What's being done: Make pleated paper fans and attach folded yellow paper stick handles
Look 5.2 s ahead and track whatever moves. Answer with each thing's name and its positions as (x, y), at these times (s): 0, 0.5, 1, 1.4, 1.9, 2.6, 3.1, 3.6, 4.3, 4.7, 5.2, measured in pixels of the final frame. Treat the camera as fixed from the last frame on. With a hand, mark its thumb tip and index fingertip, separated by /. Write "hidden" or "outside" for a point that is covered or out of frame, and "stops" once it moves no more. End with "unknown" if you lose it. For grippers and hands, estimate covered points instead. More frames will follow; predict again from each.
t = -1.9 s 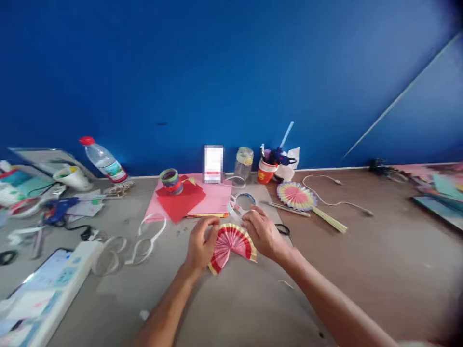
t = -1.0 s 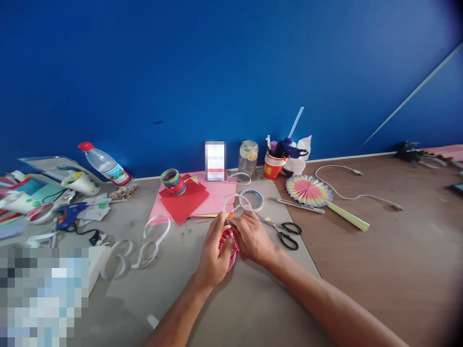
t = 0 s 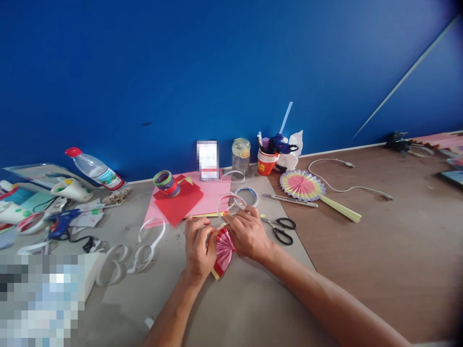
pink, red and yellow pleated paper fan: (226, 248) (231, 244) (231, 244) (231, 244) (231, 244) (231, 244) (233, 243) (233, 246) (238, 255) (236, 253) (233, 261)
thin white tape roll: (231, 205) (229, 206) (231, 204) (283, 175) (262, 189) (263, 192) stops
short white tape strip: hidden hidden hidden (197, 214) (214, 211) (227, 214) (247, 173) (227, 191) (223, 197) (232, 196) (231, 231)
left hand: (214, 231)/(217, 231) (211, 230)/(214, 231) (215, 232)/(218, 235) (192, 225)/(193, 227) (206, 223)/(207, 222) (216, 230)/(220, 223) (218, 231)/(215, 222) (222, 233)/(220, 232) (225, 237)/(220, 236) (224, 235)/(219, 235) (227, 240)/(223, 240)
right hand: (229, 224)/(224, 223) (237, 225)/(232, 228) (238, 222)/(232, 225) (283, 184)/(274, 183) (250, 197)/(245, 192) (232, 211)/(233, 216) (248, 199)/(250, 177) (238, 224)/(226, 194) (239, 231)/(223, 200) (235, 228)/(227, 213) (234, 234)/(233, 234)

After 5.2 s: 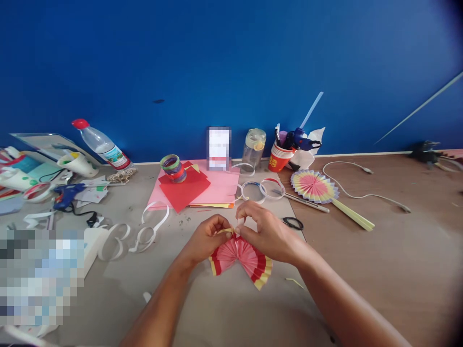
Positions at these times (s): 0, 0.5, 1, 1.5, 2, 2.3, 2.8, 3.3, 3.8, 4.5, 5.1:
short white tape strip: (239, 223) (239, 221) (237, 222) (236, 222) (236, 223) (236, 223) (237, 223) (241, 201) (239, 189) (239, 190) (242, 217)
right hand: (242, 226)/(241, 226) (237, 221)/(239, 223) (238, 221)/(236, 221) (238, 219)/(237, 221) (240, 220)/(237, 221) (239, 220)/(237, 221) (239, 219)/(237, 222) (241, 217)/(243, 202) (246, 226)/(235, 197) (241, 225)/(236, 196) (240, 221)/(241, 219)

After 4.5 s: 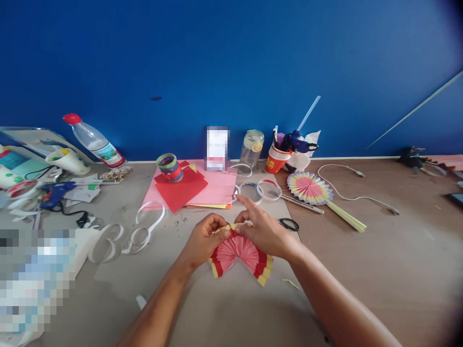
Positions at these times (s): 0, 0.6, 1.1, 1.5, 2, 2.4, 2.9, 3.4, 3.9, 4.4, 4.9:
short white tape strip: (237, 191) (240, 218) (237, 220) (235, 220) (234, 222) stops
right hand: (239, 227)/(233, 197) (238, 222)/(239, 220) (243, 224)/(241, 220) (242, 225)/(236, 221) (242, 226)/(236, 223) (241, 229)/(235, 227) (239, 231)/(232, 228) (239, 227)/(233, 231) (239, 225)/(235, 229) (242, 225)/(235, 227) (242, 228)/(235, 232)

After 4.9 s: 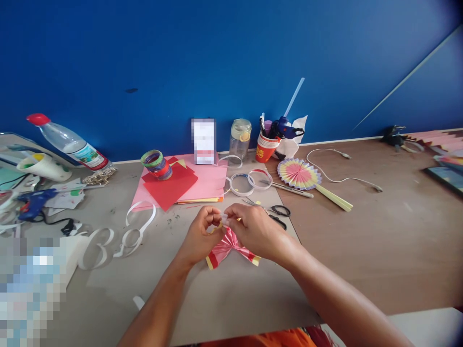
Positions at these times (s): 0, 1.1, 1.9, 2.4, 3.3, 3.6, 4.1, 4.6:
pink, red and yellow pleated paper fan: (231, 244) (234, 254) (233, 250) (234, 249) (235, 245) (234, 253) stops
left hand: (228, 226)/(220, 216) (228, 233)/(226, 214) (227, 227)/(221, 205) (221, 228)/(225, 227) (221, 228)/(225, 230) (224, 226)/(221, 226) stops
right hand: (232, 219)/(227, 225) (231, 217)/(228, 224) (231, 220)/(225, 219) (232, 213)/(228, 217) (231, 214)/(232, 216) (228, 216)/(229, 221) stops

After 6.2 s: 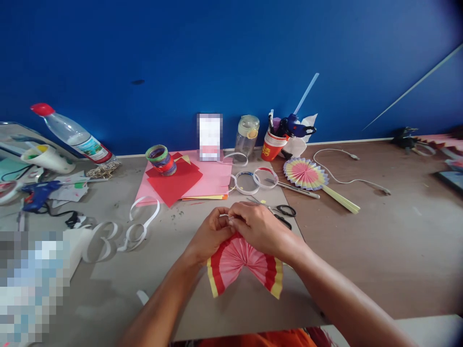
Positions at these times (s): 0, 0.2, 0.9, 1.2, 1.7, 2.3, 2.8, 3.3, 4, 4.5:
pink, red and yellow pleated paper fan: (244, 260) (244, 261) (240, 270) (236, 261) (237, 264) (247, 263) (252, 264) stops
short white tape strip: (226, 216) (227, 216) (242, 186) (246, 178) (255, 160) (243, 191) (258, 185) (247, 190) hidden hidden
left hand: (241, 225)/(235, 215) (242, 226)/(235, 215) (238, 234)/(233, 209) (229, 229)/(230, 214) (235, 234)/(234, 224) (236, 235)/(235, 224) (236, 235)/(236, 227) (242, 238)/(241, 231) stops
right hand: (236, 219)/(236, 225) (236, 218)/(236, 224) (233, 232)/(228, 243) unknown

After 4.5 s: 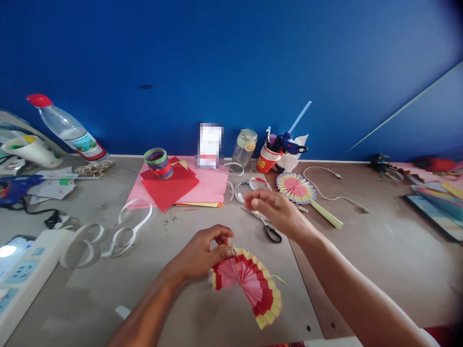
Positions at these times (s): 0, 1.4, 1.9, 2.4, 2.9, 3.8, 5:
pink, red and yellow pleated paper fan: (245, 278) (238, 269) (244, 272) (243, 270) (244, 269) (242, 237) (223, 210)
left hand: (234, 249)/(234, 240) (233, 243)/(228, 232) (233, 248)/(236, 239) (233, 242)/(238, 244) (233, 242)/(241, 247) (221, 235)/(228, 231) (219, 228)/(222, 230)
right hand: (248, 203)/(240, 200) (239, 241)/(239, 245) (243, 243)/(242, 247) (243, 241)/(241, 244) (242, 242)/(241, 246) (253, 224)/(250, 229) (226, 229)/(221, 232)

